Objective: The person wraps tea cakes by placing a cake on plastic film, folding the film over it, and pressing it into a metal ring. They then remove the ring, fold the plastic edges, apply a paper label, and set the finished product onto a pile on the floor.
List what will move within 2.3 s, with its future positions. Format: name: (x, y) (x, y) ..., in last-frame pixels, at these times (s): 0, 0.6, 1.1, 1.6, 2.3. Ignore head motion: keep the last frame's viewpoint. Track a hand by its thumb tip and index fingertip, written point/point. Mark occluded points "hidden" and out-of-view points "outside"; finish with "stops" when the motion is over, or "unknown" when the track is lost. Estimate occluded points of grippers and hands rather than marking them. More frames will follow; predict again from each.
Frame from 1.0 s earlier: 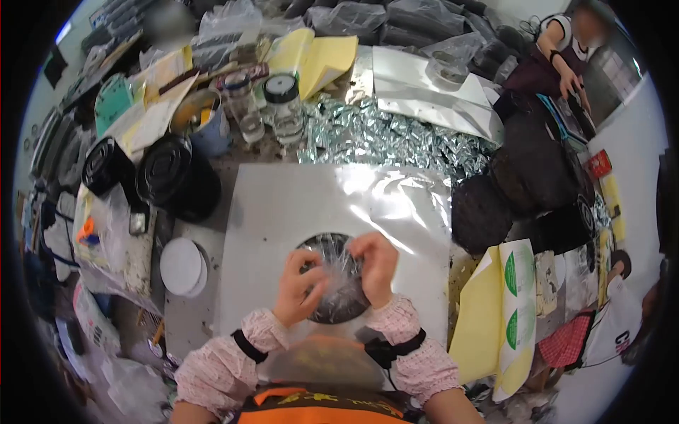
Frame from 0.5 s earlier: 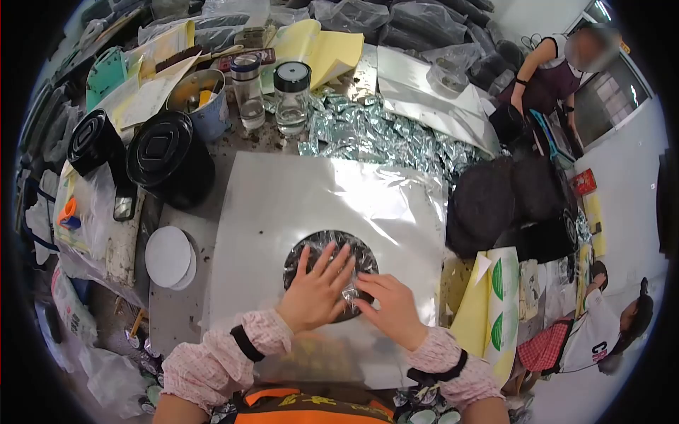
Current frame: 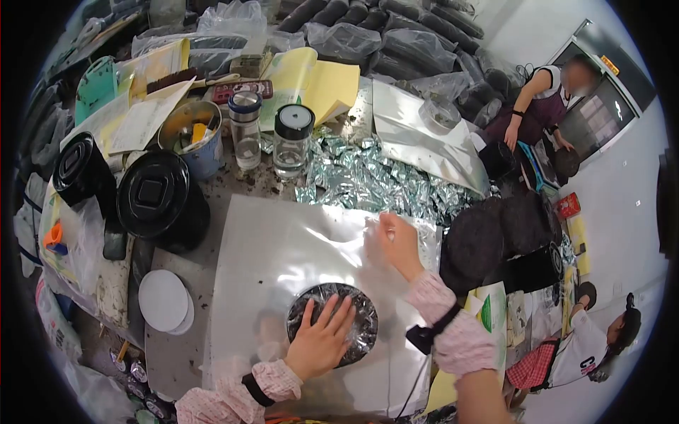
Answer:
small silver foil packet: hidden (401, 209) (357, 332) stops
yellow backing sheet with green round labels: (487, 334) (487, 334) (487, 334) (485, 352) (481, 354)
right hand: (377, 232)/(378, 224) (396, 203)/(397, 201) (360, 328)/(368, 318) (481, 360)/(488, 355) (492, 364)/(497, 359)

